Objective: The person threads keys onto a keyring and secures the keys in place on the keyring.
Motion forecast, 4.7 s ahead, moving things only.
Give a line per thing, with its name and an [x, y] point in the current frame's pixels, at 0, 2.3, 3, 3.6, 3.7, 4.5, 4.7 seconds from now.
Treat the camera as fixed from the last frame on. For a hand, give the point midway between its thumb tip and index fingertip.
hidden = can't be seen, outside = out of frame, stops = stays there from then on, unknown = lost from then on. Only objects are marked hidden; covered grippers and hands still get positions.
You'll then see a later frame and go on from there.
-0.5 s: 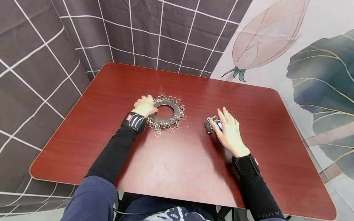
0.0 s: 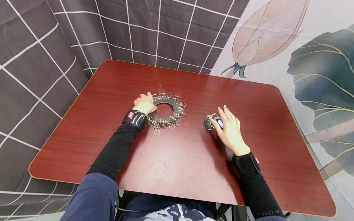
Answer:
metal key organizer disc with small rings: [164, 110] [183, 84] [184, 82] stops
left hand: [154, 102] [181, 65] [181, 62] stops

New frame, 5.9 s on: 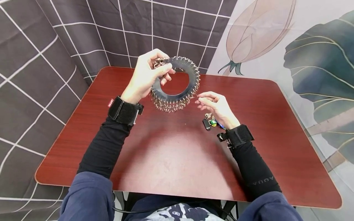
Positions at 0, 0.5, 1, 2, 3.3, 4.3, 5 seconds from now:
metal key organizer disc with small rings: [175, 82] [182, 102] [174, 109] [160, 109] stops
key with black tag: [206, 124] [206, 124] [206, 124] [200, 120] [192, 120] [183, 122] [181, 121]
left hand: [172, 64] [183, 88] [169, 94] [152, 103] [177, 122] [176, 118] [176, 114]
right hand: [202, 98] [217, 109] [211, 116] [209, 116] [190, 112] [181, 118] [179, 117]

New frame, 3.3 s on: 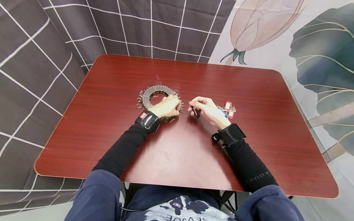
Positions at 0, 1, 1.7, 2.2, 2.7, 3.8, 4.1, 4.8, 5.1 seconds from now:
key with black tag: [195, 112] [185, 114] [183, 113] [182, 115] stops
left hand: [179, 113] [178, 109] [178, 106] [177, 105] stops
right hand: [192, 104] [182, 110] [180, 109] [178, 108] [178, 108] [180, 106] stops

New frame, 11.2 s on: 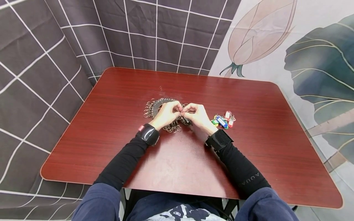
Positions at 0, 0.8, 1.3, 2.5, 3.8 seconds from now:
left hand: [182, 112] [182, 111] [182, 111] [184, 121] [190, 119]
right hand: [185, 113] [184, 112] [184, 113] [213, 109] [220, 114]

